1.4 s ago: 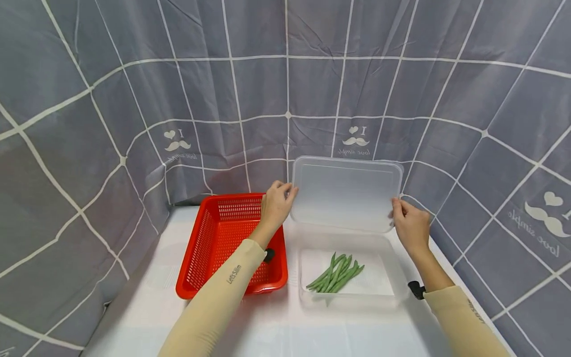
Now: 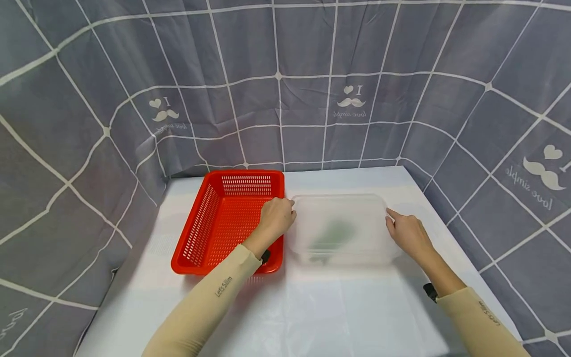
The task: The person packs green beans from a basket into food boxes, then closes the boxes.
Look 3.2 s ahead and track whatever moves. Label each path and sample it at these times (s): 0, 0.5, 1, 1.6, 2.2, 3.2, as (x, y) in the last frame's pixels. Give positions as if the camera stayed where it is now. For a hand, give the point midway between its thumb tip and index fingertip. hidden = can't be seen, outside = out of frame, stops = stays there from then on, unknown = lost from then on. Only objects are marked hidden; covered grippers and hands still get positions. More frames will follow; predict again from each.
left hand: (291, 210) (291, 220) (294, 223) (320, 207) (318, 212) unknown
right hand: (386, 213) (393, 213) (393, 217) (374, 205) (370, 206) unknown

